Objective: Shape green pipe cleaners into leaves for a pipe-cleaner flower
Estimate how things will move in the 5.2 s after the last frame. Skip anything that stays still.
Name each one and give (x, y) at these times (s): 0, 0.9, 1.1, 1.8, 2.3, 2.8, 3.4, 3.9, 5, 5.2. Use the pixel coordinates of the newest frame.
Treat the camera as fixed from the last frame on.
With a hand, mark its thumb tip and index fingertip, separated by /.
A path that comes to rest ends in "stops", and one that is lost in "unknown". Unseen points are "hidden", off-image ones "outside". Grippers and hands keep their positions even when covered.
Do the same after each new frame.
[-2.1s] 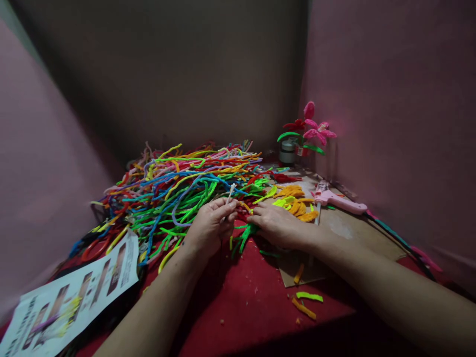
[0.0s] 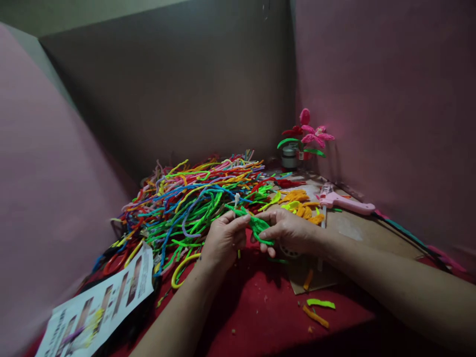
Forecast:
white flower stamen on wire stem: (237, 202) (233, 202) (229, 202) (231, 203) (230, 203) (226, 203) (253, 218) (247, 214) (253, 204) (257, 206)
bunch of folded green pipe-cleaner leaves: (257, 227) (257, 222) (259, 211) (254, 210) (275, 183) (264, 218) stops
neon yellow pipe-cleaner petal: hidden hidden hidden hidden hidden hidden (281, 207) (278, 204) (265, 211) (265, 208)
left hand: (252, 216)/(239, 223) (248, 217)/(242, 217) (244, 211)/(240, 212) (246, 217)/(240, 220) (241, 209)/(237, 218) (240, 210)/(237, 215) (262, 230)/(266, 232) (258, 224)/(260, 228) (258, 218)/(260, 221) (258, 218)/(263, 227)
right hand: (259, 241)/(245, 229) (259, 233)/(253, 224) (261, 218)/(259, 211) (263, 213)/(259, 207) (283, 182)/(285, 180) (267, 205)/(264, 203) (295, 193)/(289, 196) (287, 198)/(278, 198) (272, 204)/(271, 200) (275, 197)/(273, 196)

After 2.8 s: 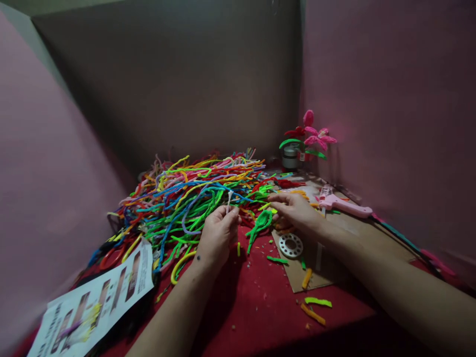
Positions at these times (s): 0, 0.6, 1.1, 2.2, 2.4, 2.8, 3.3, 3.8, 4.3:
white flower stamen on wire stem: (228, 201) (255, 217) (249, 213) (256, 204) (260, 206) (253, 206) (247, 206) (241, 205) (272, 207)
neon yellow pipe-cleaner petal: hidden (282, 207) (279, 204) (268, 212) (269, 209) (270, 206) (262, 199) (260, 198) (289, 214)
left hand: (242, 209)/(239, 213) (264, 230)/(267, 232) (260, 224)/(261, 227) (261, 218)/(262, 221) (262, 218)/(266, 227) (262, 220)/(263, 231) (260, 219)/(258, 221) (256, 219)/(252, 217) (281, 220)/(280, 228)
right hand: (269, 205)/(266, 202) (296, 194)/(290, 196) (288, 199)/(279, 198) (275, 205)/(275, 201) (279, 198)/(277, 197) (280, 203)/(279, 200) (306, 190)/(299, 184) (346, 206)/(336, 195) (331, 216)/(320, 212)

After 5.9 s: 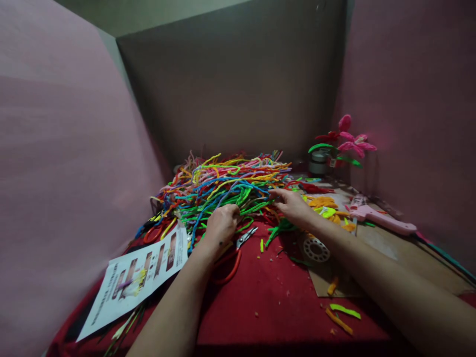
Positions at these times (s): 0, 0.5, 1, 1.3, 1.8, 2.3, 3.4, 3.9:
bunch of long green pipe cleaners: (239, 201) (239, 201) (239, 201) (239, 201) (228, 204) (227, 198) (234, 190) (238, 199)
left hand: (237, 217)/(239, 218) (254, 216)/(256, 215) (218, 205)/(221, 203) (219, 205)/(221, 205) (219, 205)/(222, 201) (215, 199)/(220, 199) (227, 201)/(227, 200) (226, 210)/(229, 208)
right hand: (275, 202)/(265, 194) (268, 208)/(264, 210) (277, 204)/(266, 204) (254, 209)/(244, 211) (242, 199)/(237, 193) (240, 190)/(240, 190) (248, 199)/(243, 200) (247, 200)/(243, 201)

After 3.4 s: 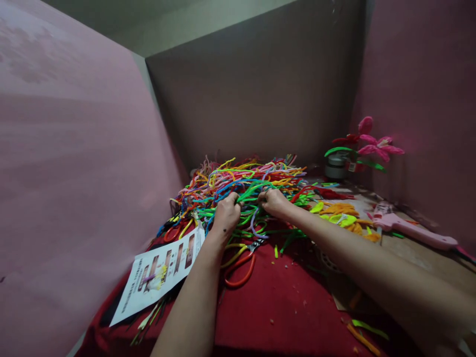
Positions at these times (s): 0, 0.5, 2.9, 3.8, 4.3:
bunch of long green pipe cleaners: (249, 193) (252, 203) (231, 164) (236, 148) (223, 102)
left hand: (241, 203)/(241, 202) (240, 213)/(242, 211) (245, 172)/(243, 181) (244, 146)/(245, 148) (216, 89)/(222, 89)
right hand: (262, 202)/(256, 203) (260, 204)/(257, 204) (242, 212)/(247, 188) unknown

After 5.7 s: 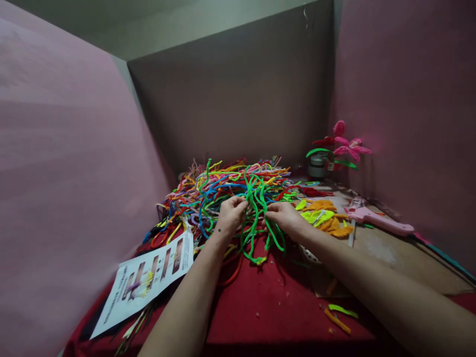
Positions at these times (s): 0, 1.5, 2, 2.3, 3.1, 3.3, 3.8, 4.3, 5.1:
bunch of long green pipe cleaners: (257, 212) (264, 211) (264, 211) (264, 211) (264, 211) (265, 207) (267, 203) (262, 204) (267, 194)
long green pipe cleaner: hidden (257, 196) (257, 206) (254, 217) (312, 267) (313, 270) (286, 276) (278, 273) (276, 270)
left hand: (249, 203)/(248, 204) (224, 188)/(223, 192) (212, 192)/(211, 195) (202, 207)/(196, 210) (247, 203)/(244, 207) (259, 215)/(256, 216) (248, 197)/(249, 201) (258, 206)/(258, 211) (260, 210)/(258, 219)
right hand: (265, 217)/(264, 219) (294, 186)/(296, 184) (291, 188)/(296, 185) (297, 188)/(300, 186) (297, 189)/(296, 183) (295, 196)/(292, 189) (283, 205)/(281, 202) (275, 205)/(271, 203) (274, 203)/(271, 200)

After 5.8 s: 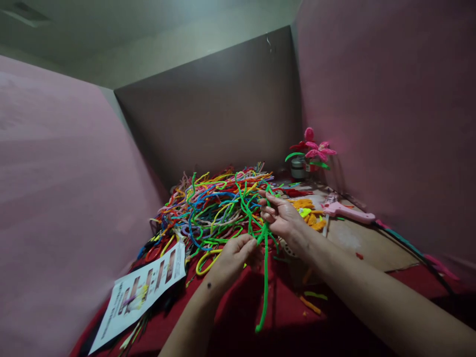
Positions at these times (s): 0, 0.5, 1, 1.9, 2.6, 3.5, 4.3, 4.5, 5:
long green pipe cleaner: (266, 263) (270, 268) (263, 268) (262, 269) (256, 275) (265, 221) (264, 217) (260, 185) (228, 223)
long green pipe cleaner: (260, 238) (261, 244) (254, 251) (257, 258) (254, 275) (266, 223) (265, 220) (261, 206) (229, 227)
left hand: (263, 244)/(261, 258) (273, 251)/(270, 262) (267, 246)/(268, 258) (265, 245)/(267, 258) (271, 241)/(273, 250) (262, 244)/(261, 256) (230, 260)/(227, 272) (229, 246)/(230, 246) (242, 213)/(249, 215)
right hand: (265, 196)/(262, 192) (265, 198)/(261, 191) (265, 200)/(262, 187) (262, 200)/(266, 195) (257, 195)/(259, 196) (281, 171)/(285, 174) (306, 167)/(312, 168) (309, 165)/(313, 167) (288, 186)/(293, 188)

